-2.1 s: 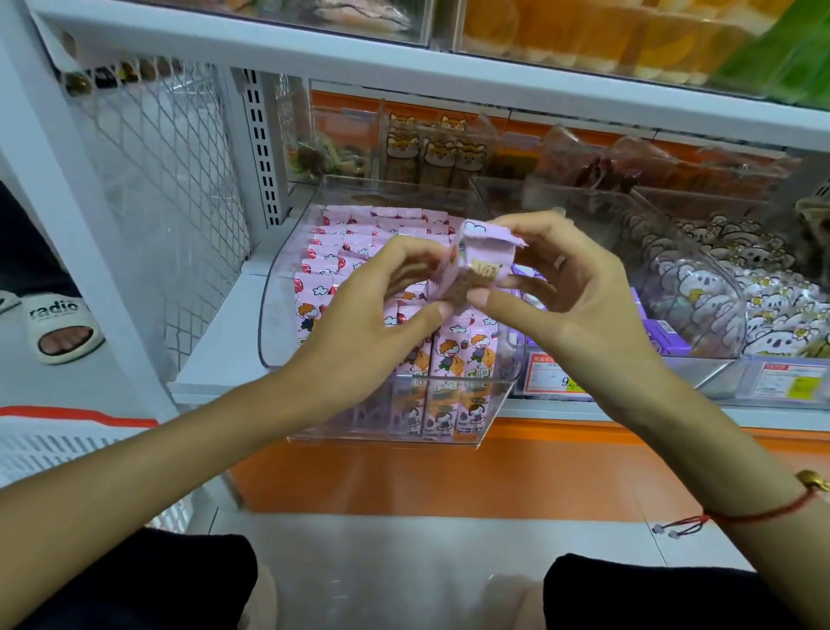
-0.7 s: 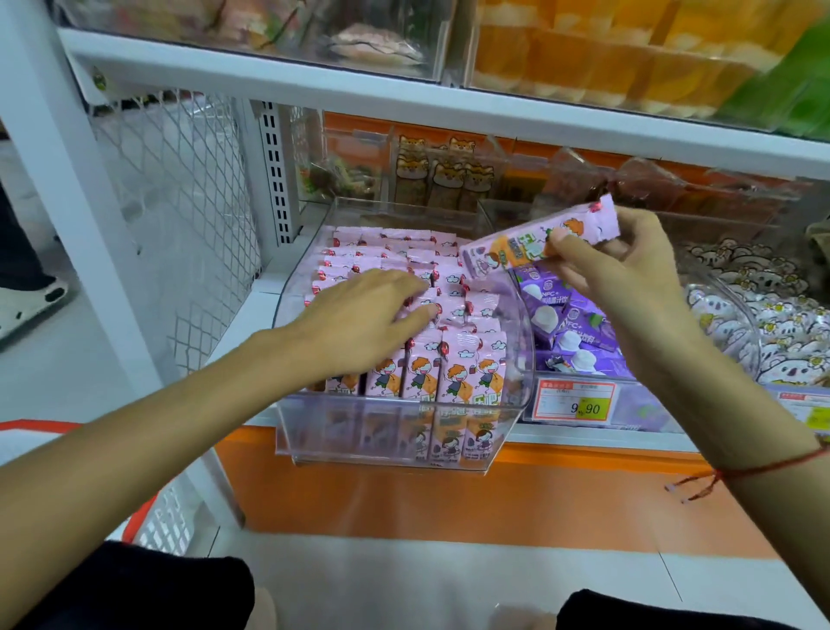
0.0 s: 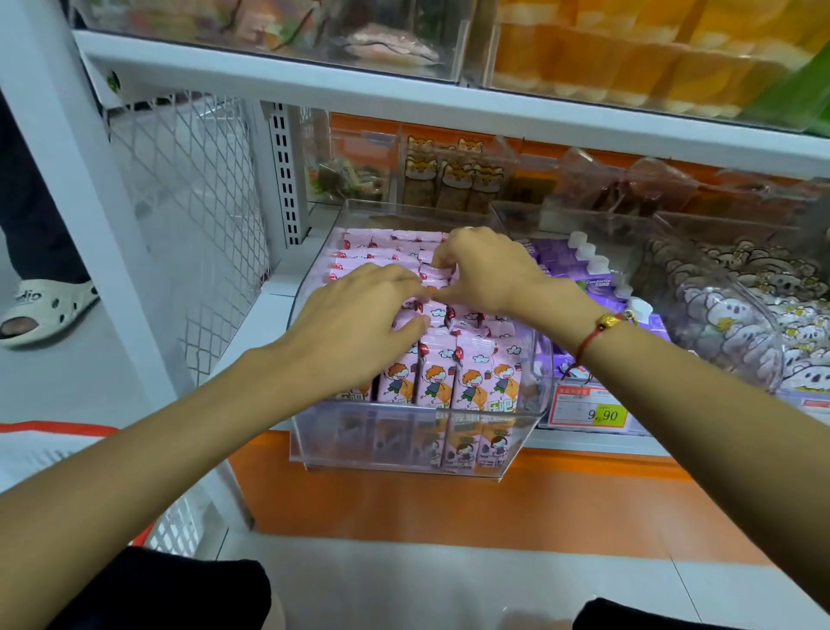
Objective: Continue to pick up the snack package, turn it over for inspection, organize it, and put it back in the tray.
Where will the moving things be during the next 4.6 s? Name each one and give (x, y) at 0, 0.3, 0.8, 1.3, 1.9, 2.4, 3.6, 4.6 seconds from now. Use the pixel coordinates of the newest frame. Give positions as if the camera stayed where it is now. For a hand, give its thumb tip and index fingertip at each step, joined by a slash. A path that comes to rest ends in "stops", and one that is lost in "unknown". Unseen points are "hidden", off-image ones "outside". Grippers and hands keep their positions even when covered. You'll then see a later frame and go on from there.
pink cartoon snack package: hidden (435, 279) (438, 290) (540, 307) (520, 308) (497, 320) (503, 303) (463, 259)
left hand: (430, 309)/(435, 288) (453, 361)/(431, 313) (435, 353)/(434, 317) (516, 320)/(492, 286) (529, 351)/(497, 312) (497, 336)/(491, 296) (487, 328)/(504, 264) (472, 273)/(453, 226)
right hand: (423, 287)/(432, 269) (438, 272)/(441, 286) (446, 263)/(454, 266) (571, 268)/(577, 276) (521, 300)/(512, 282) (522, 299)/(512, 268) (496, 330)/(517, 274) (478, 291)/(474, 274)

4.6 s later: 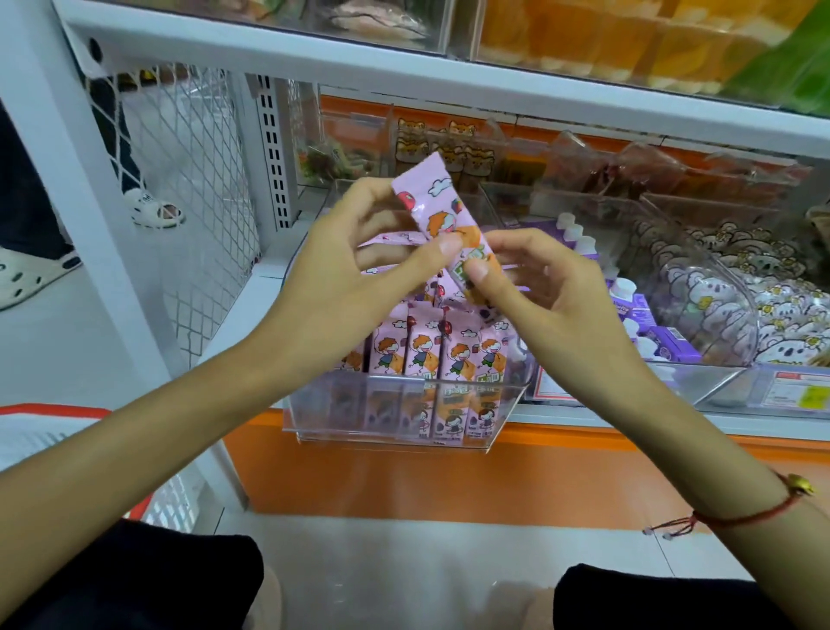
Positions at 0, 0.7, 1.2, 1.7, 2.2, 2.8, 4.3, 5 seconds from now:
pink cartoon snack package: (449, 231) (371, 213) (383, 200) (434, 267) (443, 283) hidden hidden hidden
pink cartoon snack package: hidden hidden hidden hidden hidden (433, 293) (480, 276) (466, 295)
left hand: (457, 244)/(439, 199) (368, 210)/(352, 164) (379, 202)/(364, 155) (429, 278)/(430, 243) (430, 297)/(433, 293) (422, 294)/(410, 304) (481, 313)/(465, 267) (469, 282)/(485, 308)
right hand: (463, 263)/(460, 247) (397, 374)/(435, 326) (404, 362)/(412, 311) (412, 344)/(413, 305) (459, 339)/(465, 294) (490, 331)/(470, 309) (487, 267)/(501, 242) (474, 266)/(480, 247)

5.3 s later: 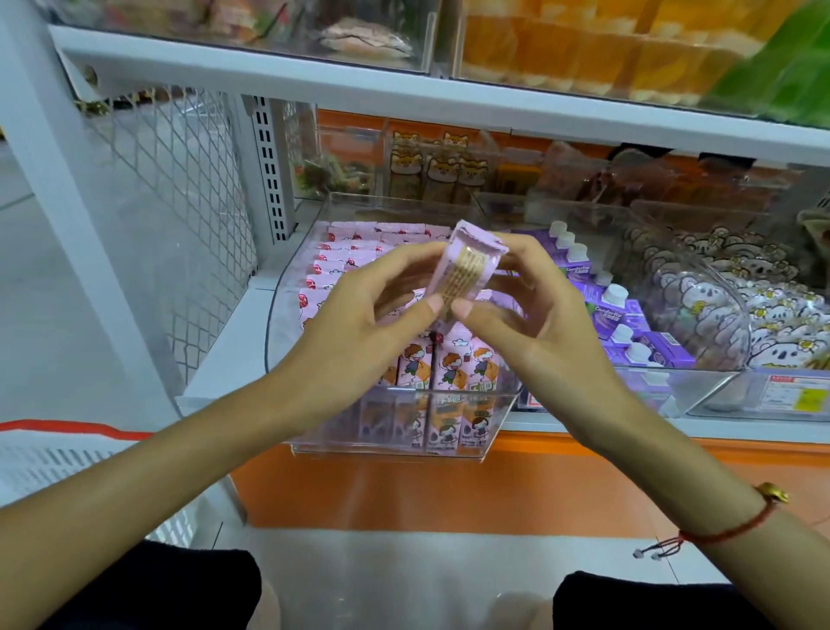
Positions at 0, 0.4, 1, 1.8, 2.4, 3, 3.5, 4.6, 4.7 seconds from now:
pink cartoon snack package: (460, 273) (451, 252) (469, 255) (378, 230) (428, 305) (428, 312) hidden hidden hidden
pink cartoon snack package: (415, 362) (415, 362) (415, 362) (415, 362) (415, 362) (415, 362) (413, 343) (466, 258) (470, 260)
left hand: (441, 301)/(466, 248) (454, 281)/(447, 232) (457, 293)/(444, 255) (381, 226)/(373, 148) (421, 321)/(434, 278) (433, 353)/(431, 315) (434, 327)/(425, 296) (449, 300)/(454, 235) (440, 288)/(449, 244)
right hand: (451, 305)/(455, 254) (453, 281)/(467, 236) (482, 274)/(487, 231) (412, 339)/(414, 307) (419, 363)/(423, 325) (458, 352)/(464, 312) (448, 355)/(447, 322) (465, 269)/(468, 230) (468, 268)/(463, 220)

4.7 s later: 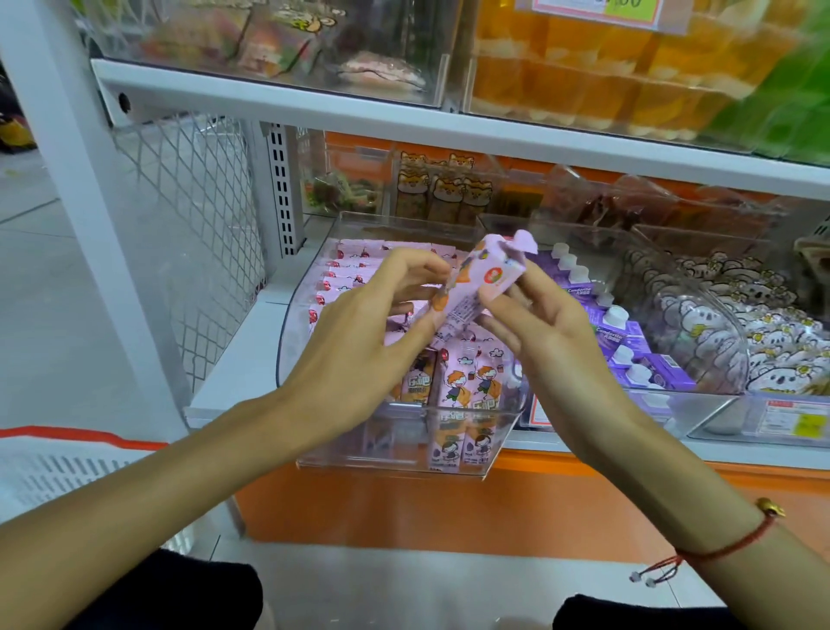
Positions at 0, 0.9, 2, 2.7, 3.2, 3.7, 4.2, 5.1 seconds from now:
pink cartoon snack package: (477, 283) (460, 334) (477, 284) (449, 334) (422, 374) stops
pink cartoon snack package: hidden hidden hidden hidden hidden hidden (440, 220) (475, 260)
left hand: (448, 309)/(457, 267) (454, 312)/(469, 327) (469, 308)/(469, 272) (392, 374)/(413, 325) (395, 349)/(416, 329) (434, 245)/(439, 245) (433, 193)/(434, 196) (469, 299)/(471, 249)
right hand: (475, 290)/(471, 243) (480, 295)/(479, 279) (465, 296)/(473, 270) (446, 317)/(463, 264) (412, 360)/(410, 335) (499, 315)/(500, 279) (499, 309)/(500, 278) (464, 263)/(473, 264)

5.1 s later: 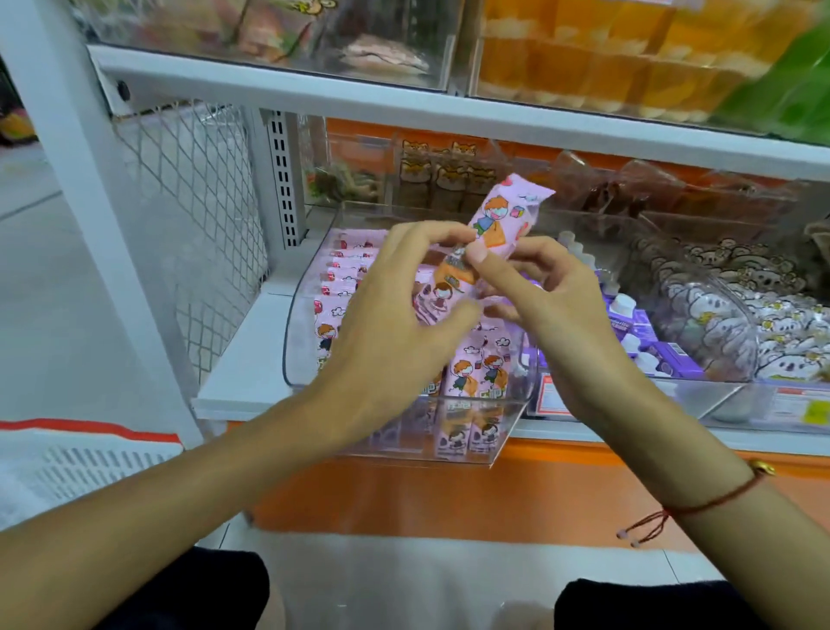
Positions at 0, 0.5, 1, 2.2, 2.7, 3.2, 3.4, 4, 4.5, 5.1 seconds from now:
pink cartoon snack package: (482, 247) (488, 253) (474, 303) (459, 245) (425, 194) (439, 219) (446, 227) hidden hidden hidden
pink cartoon snack package: hidden hidden hidden hidden hidden hidden hidden hidden (417, 207) (486, 280)
left hand: (476, 287)/(478, 236) (487, 288)/(489, 241) (476, 278)/(483, 290) (443, 270)/(417, 200) (428, 218)/(405, 190) (447, 221)/(447, 187) (451, 228)/(443, 206) (450, 246)/(444, 248) (391, 172)/(393, 169) (431, 264)/(454, 247)
right hand: (471, 251)/(480, 252) (466, 263)/(485, 237) (483, 249)/(478, 262) (493, 264)/(504, 230) (516, 286)/(528, 260) (524, 285)/(510, 277) (522, 286)/(511, 277) (525, 295)/(511, 279) (527, 281)/(513, 271) (484, 271)/(474, 273)

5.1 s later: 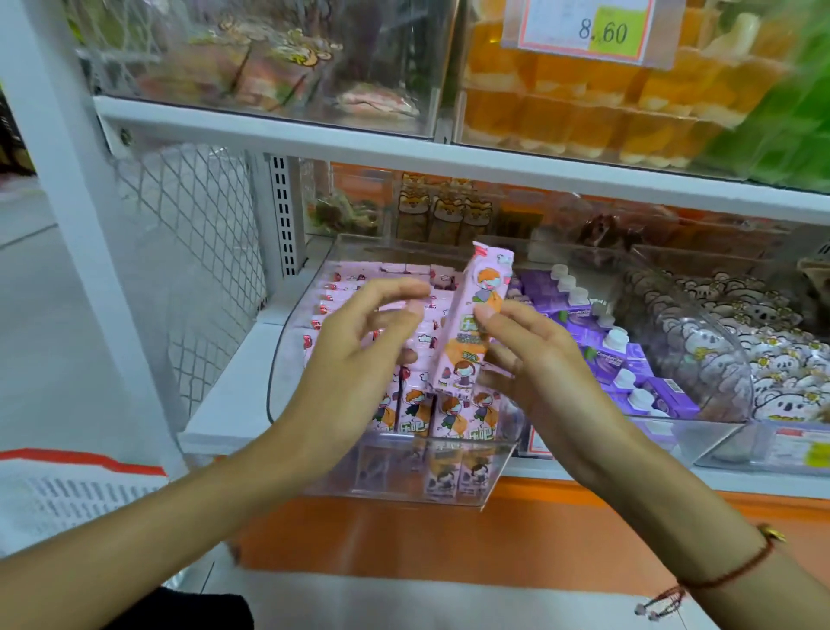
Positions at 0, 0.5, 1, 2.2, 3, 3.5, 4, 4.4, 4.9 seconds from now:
pink cartoon snack package: (472, 320) (472, 298) (458, 291) (425, 280) (417, 245) (435, 268) (440, 277) hidden hidden
pink cartoon snack package: hidden hidden hidden hidden hidden hidden hidden (441, 285) (437, 247)
left hand: (416, 304)/(439, 287) (465, 320)/(458, 287) (446, 306)/(441, 265) (437, 311)/(423, 265) (400, 265)/(393, 219) (430, 273)/(444, 235) (442, 284)/(432, 286) (445, 290)/(440, 291) (418, 210)/(417, 218)
right hand: (469, 310)/(460, 312) (488, 299)/(460, 283) (465, 309)/(463, 259) (444, 349)/(477, 262) (520, 310)/(531, 278) (513, 326)/(501, 307) (512, 328)/(501, 307) (510, 339)/(507, 329) (508, 317)/(506, 301)

